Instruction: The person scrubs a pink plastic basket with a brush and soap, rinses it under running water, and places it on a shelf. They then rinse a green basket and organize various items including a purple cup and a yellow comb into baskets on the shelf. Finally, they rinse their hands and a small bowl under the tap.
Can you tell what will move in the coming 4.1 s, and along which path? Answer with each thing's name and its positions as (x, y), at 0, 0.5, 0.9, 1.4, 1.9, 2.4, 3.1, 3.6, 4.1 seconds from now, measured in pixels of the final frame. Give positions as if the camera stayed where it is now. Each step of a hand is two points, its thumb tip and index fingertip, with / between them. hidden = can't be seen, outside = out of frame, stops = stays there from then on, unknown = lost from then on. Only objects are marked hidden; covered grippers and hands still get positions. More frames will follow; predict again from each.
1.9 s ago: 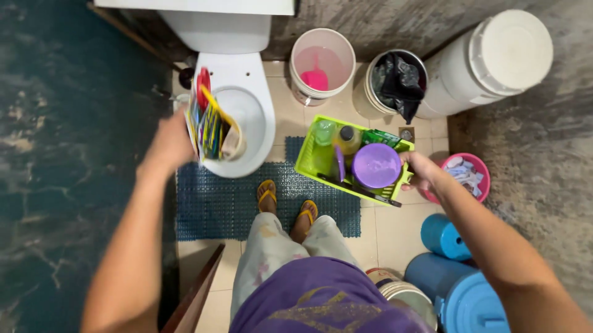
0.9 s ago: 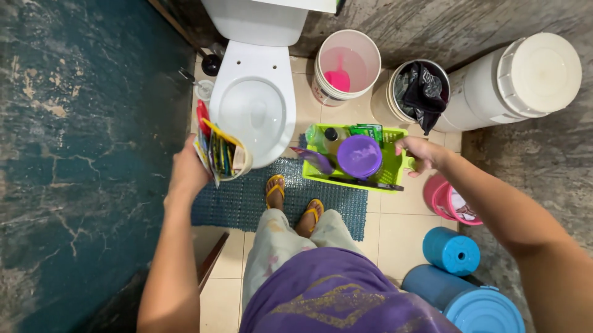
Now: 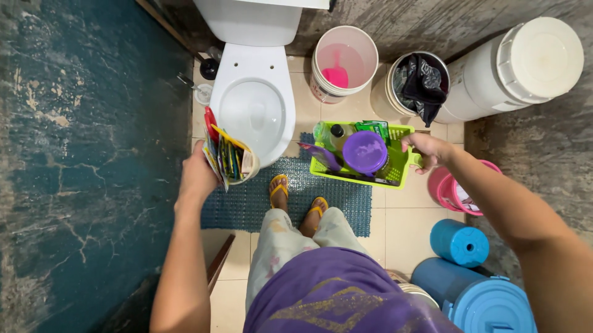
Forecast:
green plastic basket of toiletries: (361, 154) (364, 154) (351, 147) outside outside outside stops
white cup with sachets, yellow comb and red scissors: (233, 159) (229, 163) (208, 162) (181, 140) (157, 120) (164, 108) (225, 68) (337, 48) (404, 74)
left hand: (219, 162)/(211, 143) (214, 163)/(208, 151) (193, 163)/(186, 151) (161, 141)/(153, 127) (138, 115)/(135, 95) (145, 104)/(141, 84) (199, 59)/(202, 36) (308, 37)/(316, 18) (369, 88)/(371, 65)
right hand: (402, 150)/(402, 152) (404, 147)/(405, 149) (394, 144)/(391, 149) outside/(321, 0) outside outside (256, 64)/(259, 61) (330, 76)/(349, 61) (376, 95)/(379, 82)

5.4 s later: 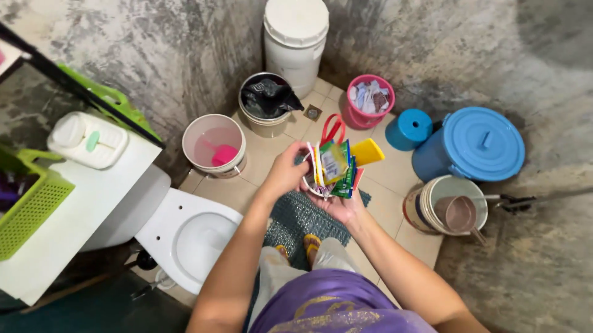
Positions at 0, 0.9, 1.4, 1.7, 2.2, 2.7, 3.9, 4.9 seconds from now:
white cup with sachets, yellow comb and red scissors: (330, 171) (370, 162) (396, 173) (386, 172) (370, 169) (360, 170) (227, 184) outside
left hand: (306, 161)/(307, 146) (350, 155)/(350, 144) (370, 161)/(389, 157) (361, 163)/(382, 159) (351, 165)/(374, 157) (343, 169)/(365, 155) (203, 189)/(204, 173) (52, 324)/outside
right hand: (353, 162)/(315, 163) (381, 179)/(396, 158) (399, 187)/(424, 161) (387, 183)/(405, 154) (371, 180)/(384, 150) (361, 177)/(370, 151) (247, 207)/(232, 158) (83, 296)/(56, 293)

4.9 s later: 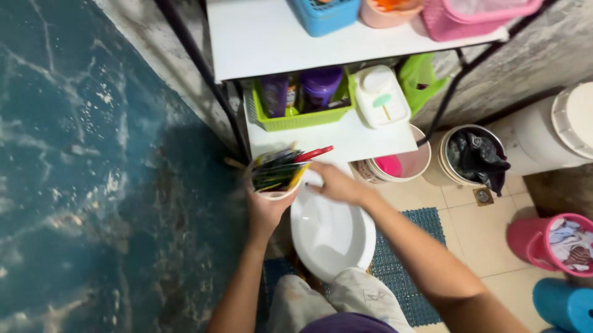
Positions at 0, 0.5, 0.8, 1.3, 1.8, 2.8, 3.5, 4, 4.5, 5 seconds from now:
green plastic basket of toiletries: (303, 102) (308, 108) (318, 108) (318, 112) (291, 121) (326, 93) (314, 98) (314, 97) (309, 92) (318, 85)
white cup with sachets, yellow comb and red scissors: (277, 174) (260, 184) (262, 185) (266, 191) (265, 191) (263, 186) (267, 189) (273, 185) (280, 183) (311, 172)
left hand: (301, 188)/(268, 159) (291, 195)/(250, 175) (292, 196)/(248, 178) (296, 199)/(255, 181) (296, 205)/(260, 184) (287, 205)/(252, 185) (290, 206)/(248, 186) (300, 203)/(256, 181) (306, 203)/(262, 180) (325, 198)/(295, 166)
right hand: (309, 183)/(300, 165) (321, 95)/(326, 69) (322, 94)/(327, 73) (364, 117)/(366, 103) (319, 160)/(321, 147) (291, 121)/(294, 113) (274, 88)/(279, 68) (348, 50)/(351, 29) (346, 96)/(347, 66) (365, 95)/(362, 81)

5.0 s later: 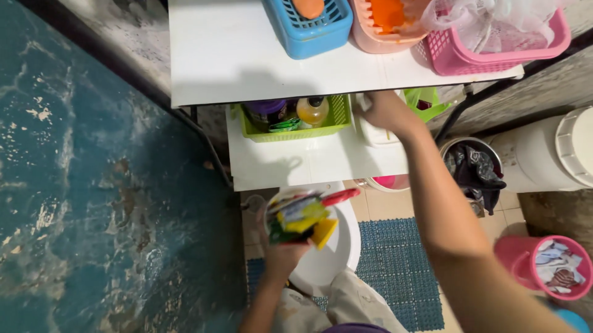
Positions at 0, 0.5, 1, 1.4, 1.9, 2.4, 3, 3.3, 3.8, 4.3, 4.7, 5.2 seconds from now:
white cup with sachets, yellow comb and red scissors: (298, 216) (357, 125) (344, 111) (332, 117) (325, 94) (325, 94) (325, 94) hidden hidden hidden hidden hidden
left hand: (318, 232)/(281, 204) (359, 157)/(329, 107) (311, 114)/(312, 99) (317, 108)/(316, 98) (309, 106)/(313, 82) (312, 167)/(317, 150) (366, 206)/(365, 181) (439, 300)/(440, 280) outside outside outside outside
right hand: (354, 114)/(350, 98) (355, 158)/(358, 135) (345, 124)/(350, 110) (329, 129)/(348, 125) (325, 119)/(325, 107) (376, 110)/(395, 95) (423, 252)/(426, 244) (446, 325)/(444, 317) outside outside outside outside

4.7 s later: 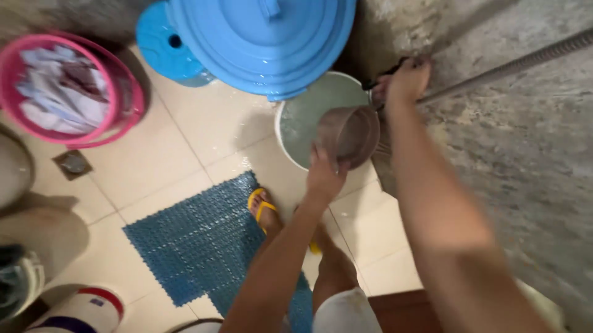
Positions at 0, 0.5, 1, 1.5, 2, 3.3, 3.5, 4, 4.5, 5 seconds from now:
brownish-pink water dipper: (349, 135) (341, 128) (341, 139) (263, 231) outside (309, 109) (285, 130) (245, 193) outside outside
black tap handle: (408, 70) (348, 76) stops
left hand: (342, 166)/(318, 145) (312, 137)/(311, 133) (312, 152)/(291, 142) (263, 255)/(263, 245) outside (276, 229)/(276, 227) (285, 217)/(286, 214) (248, 237)/(248, 232) outside outside
right hand: (403, 66)/(397, 64) (354, 162)/(366, 150) (355, 179)/(359, 181) (289, 279)/(279, 262) outside (324, 141)/(330, 136) (305, 155)/(317, 160) (285, 226)/(297, 230) outside outside

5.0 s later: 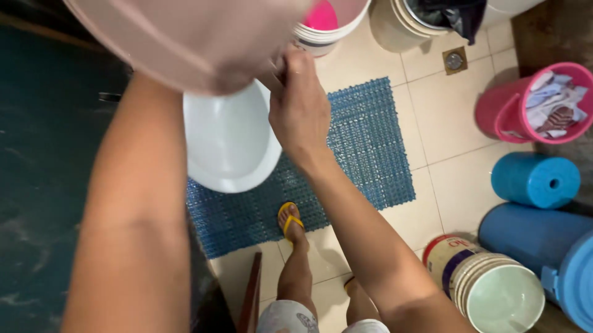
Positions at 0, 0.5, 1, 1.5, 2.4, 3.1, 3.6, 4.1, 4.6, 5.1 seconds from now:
brownish-pink water dipper: (190, 37) (375, 128) (464, 268) (502, 322) (384, 205) outside (363, 61) (350, 29) (347, 27) (370, 2)
left hand: (218, 22)/(222, 16) (323, 161)/(330, 158) (415, 276)/(409, 276) (440, 295)/(442, 293) (353, 226)/(355, 226) (186, 80)/(191, 91) outside outside outside (303, 33)/(305, 23)
right hand: (277, 84)/(281, 55) (315, 184)/(320, 164) (420, 297)/(419, 292) (472, 324)/(468, 332) (342, 267)/(340, 249) (204, 86)/(204, 80) (354, 109)/(349, 118) (352, 97)/(345, 94) (341, 90)/(335, 87) (359, 67)/(371, 61)

